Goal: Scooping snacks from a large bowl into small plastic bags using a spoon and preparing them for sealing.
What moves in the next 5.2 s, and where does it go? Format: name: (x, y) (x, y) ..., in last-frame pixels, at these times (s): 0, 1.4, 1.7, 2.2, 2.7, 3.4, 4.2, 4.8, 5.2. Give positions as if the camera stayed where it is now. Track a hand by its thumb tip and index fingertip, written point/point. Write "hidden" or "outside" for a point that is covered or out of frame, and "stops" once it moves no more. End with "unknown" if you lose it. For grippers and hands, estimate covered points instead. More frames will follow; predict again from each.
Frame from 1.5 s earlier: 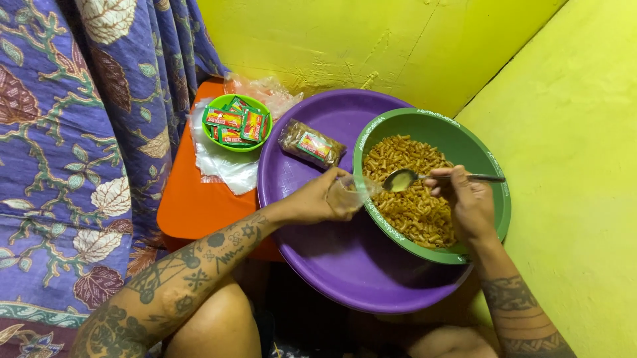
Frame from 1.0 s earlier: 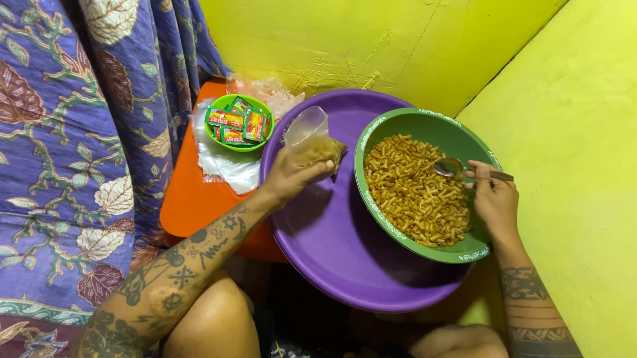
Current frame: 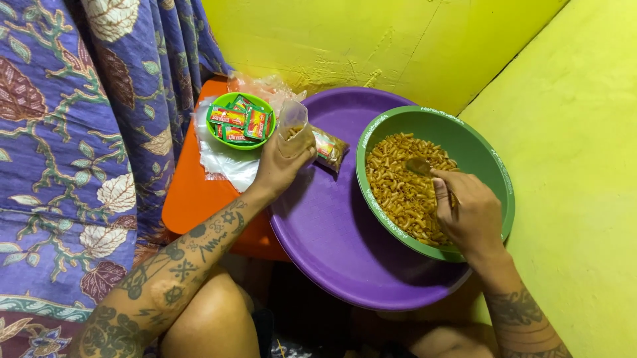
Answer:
metal spoon: (435, 176) (469, 180) (464, 174) (475, 176) (428, 188) (390, 226) stops
open clear plastic snack bag: (293, 131) (298, 136) (299, 133) (351, 194) (355, 212) (354, 214) (355, 225) stops
left hand: (321, 154)/(307, 134) (317, 158)/(306, 135) (328, 157)/(321, 148) (349, 227)/(354, 204) (353, 246)/(358, 224) (352, 247)/(357, 220) (347, 254)/(356, 222) (344, 255)/(356, 221) (346, 250)/(356, 222)
right hand: (437, 178)/(432, 173) (470, 180)/(465, 174) (463, 169)/(457, 184) (495, 169)/(475, 173) (439, 175)/(421, 183) (377, 226)/(367, 219) (383, 227)/(375, 225) stops

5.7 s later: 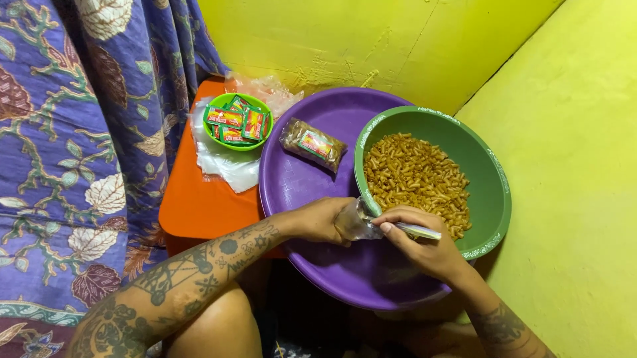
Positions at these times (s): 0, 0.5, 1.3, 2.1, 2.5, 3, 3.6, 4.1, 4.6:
metal spoon: (395, 225) (401, 225) (467, 174) (454, 186) (446, 184) (413, 203) (461, 181) (465, 181) (477, 177)
open clear plastic snack bag: (355, 222) (357, 221) (328, 167) (289, 142) (300, 150) (318, 158) (310, 151) (312, 152) (335, 170)
left hand: (348, 250)/(357, 222) (350, 249)/(359, 221) (334, 200)/(339, 166) (312, 168)/(300, 138) (329, 181)/(318, 157) (338, 192)/(331, 163) (334, 185)/(325, 159) (336, 185)/(327, 160) (347, 206)/(346, 181)
right hand: (383, 227)/(376, 225) (390, 227)/(380, 224) (474, 164)/(461, 165) (453, 184)/(449, 187) (451, 179)/(442, 180) (412, 201)/(404, 200) (463, 174)/(460, 180) (469, 174)/(459, 183) (494, 168)/(478, 176)

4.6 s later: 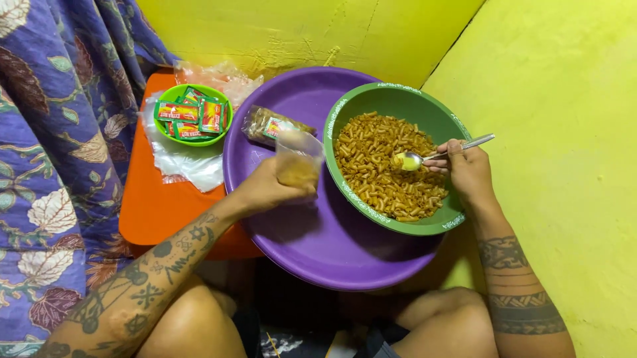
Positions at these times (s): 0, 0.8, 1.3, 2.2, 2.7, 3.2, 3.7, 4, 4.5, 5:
metal spoon: (443, 152) (355, 215) (356, 212) (362, 214) (352, 205) (352, 194) (359, 192) (362, 193) (351, 199) (349, 203)
open clear plastic snack bag: (298, 161) (333, 216) (326, 210) (326, 205) (319, 200) (318, 196) (318, 195) (317, 195) (316, 200) (319, 208)
left hand: (314, 197)/(311, 171) (324, 244)/(335, 222) (326, 240)/(329, 210) (330, 235)/(333, 208) (327, 225)/(327, 200) (324, 220)/(326, 194) (321, 219)/(325, 196) (322, 221)/(326, 196) (322, 227)/(324, 196) (317, 237)/(324, 202)
right hand: (458, 142)/(444, 151) (353, 226)/(346, 215) (348, 217)/(342, 209) (352, 218)/(342, 212) (341, 209)/(334, 207) (342, 200)/(334, 190) (349, 190)/(340, 187) (353, 192)/(345, 189) (343, 203)/(336, 202) (334, 206)/(332, 205)

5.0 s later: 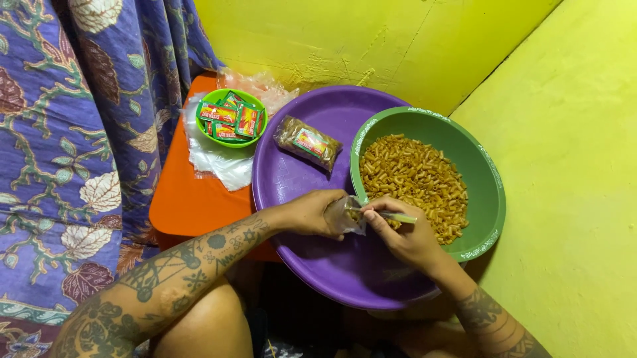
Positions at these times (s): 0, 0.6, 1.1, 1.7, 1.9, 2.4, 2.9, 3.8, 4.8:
metal spoon: (379, 214) (384, 209) (405, 194) (408, 190) (413, 188) (440, 176) (414, 189) (446, 173) (439, 175)
open clear plastic snack bag: (345, 215) (344, 205) (342, 196) (330, 165) (328, 164) (328, 164) (328, 162) (310, 152) (312, 153)
left hand: (341, 243)/(350, 210) (336, 245)/(350, 202) (345, 231)/(356, 202) (336, 197)/(338, 165) (333, 196)/(336, 166) (335, 196)/(335, 166) (334, 196)/(335, 168) (322, 181)/(319, 152) (321, 185)/(319, 156)
right hand: (365, 215)/(362, 213) (370, 210)/(365, 206) (415, 191)/(398, 184) (398, 189)/(389, 189) (407, 190)/(402, 191) (428, 180)/(424, 183) (396, 193)/(389, 201) (437, 165)/(423, 170) (433, 173)/(435, 177)

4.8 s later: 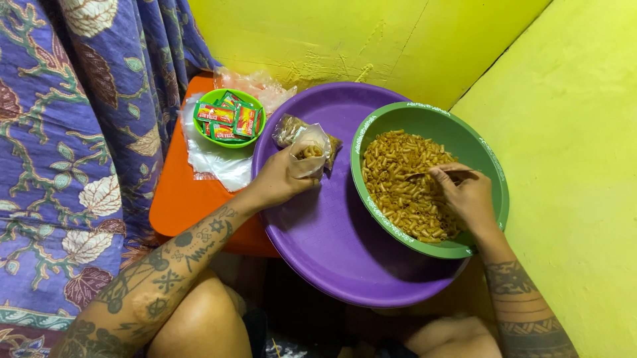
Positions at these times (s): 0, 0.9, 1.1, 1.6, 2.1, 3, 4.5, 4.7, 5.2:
metal spoon: (438, 172) (449, 173) (450, 173) (460, 166) (383, 210) (381, 224) (374, 220) (386, 219) (388, 220)
open clear plastic snack bag: (310, 154) (317, 170) (324, 176) (345, 204) (350, 213) (342, 208) (343, 206) (346, 203) (346, 202)
left hand: (319, 186)/(317, 157) (329, 200)/(330, 164) (339, 215)/(342, 178) (346, 239)/(349, 219) (351, 247)/(355, 223) (341, 243)/(350, 208) (352, 231)/(348, 205) (350, 231)/(350, 206) (344, 229)/(352, 201)
right hand: (432, 171)/(435, 175) (451, 169)/(441, 173) (453, 167)/(441, 173) (465, 156)/(452, 162) (369, 211)/(365, 210) (365, 222)/(358, 216) (359, 219)/(352, 215) (369, 216)/(361, 211) (372, 216)/(364, 209)

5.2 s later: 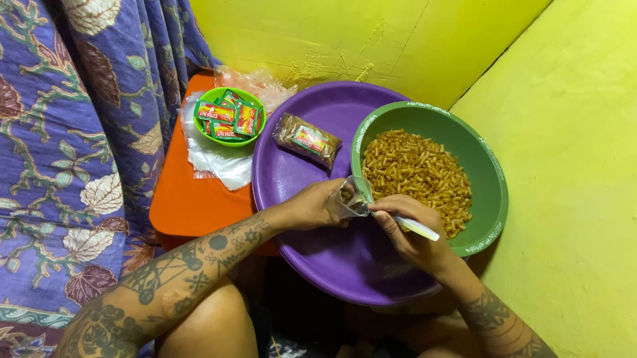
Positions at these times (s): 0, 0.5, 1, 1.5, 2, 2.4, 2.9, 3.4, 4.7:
metal spoon: (392, 217) (384, 219) (389, 220) (393, 220) (381, 220) (380, 220) (445, 161) (467, 170) (442, 175)
open clear plastic snack bag: (349, 199) (345, 204) (348, 203) (349, 202) (347, 205) (346, 207) (335, 172) (314, 152) (323, 157)
left hand: (346, 226)/(354, 198) (339, 240)/(349, 203) (341, 234)/(350, 203) (343, 237)/(347, 205) (342, 238)/(345, 204) (344, 243)/(351, 204) (341, 208)/(342, 172) (331, 186)/(327, 158) (333, 190)/(334, 165)
right hand: (376, 212)/(368, 206) (367, 217)/(360, 215) (371, 215)/(365, 214) (374, 213)/(364, 212) (364, 216)/(356, 214) (364, 218)/(357, 213) (453, 157)/(441, 155) (464, 172)/(456, 170) (443, 168)/(437, 175)

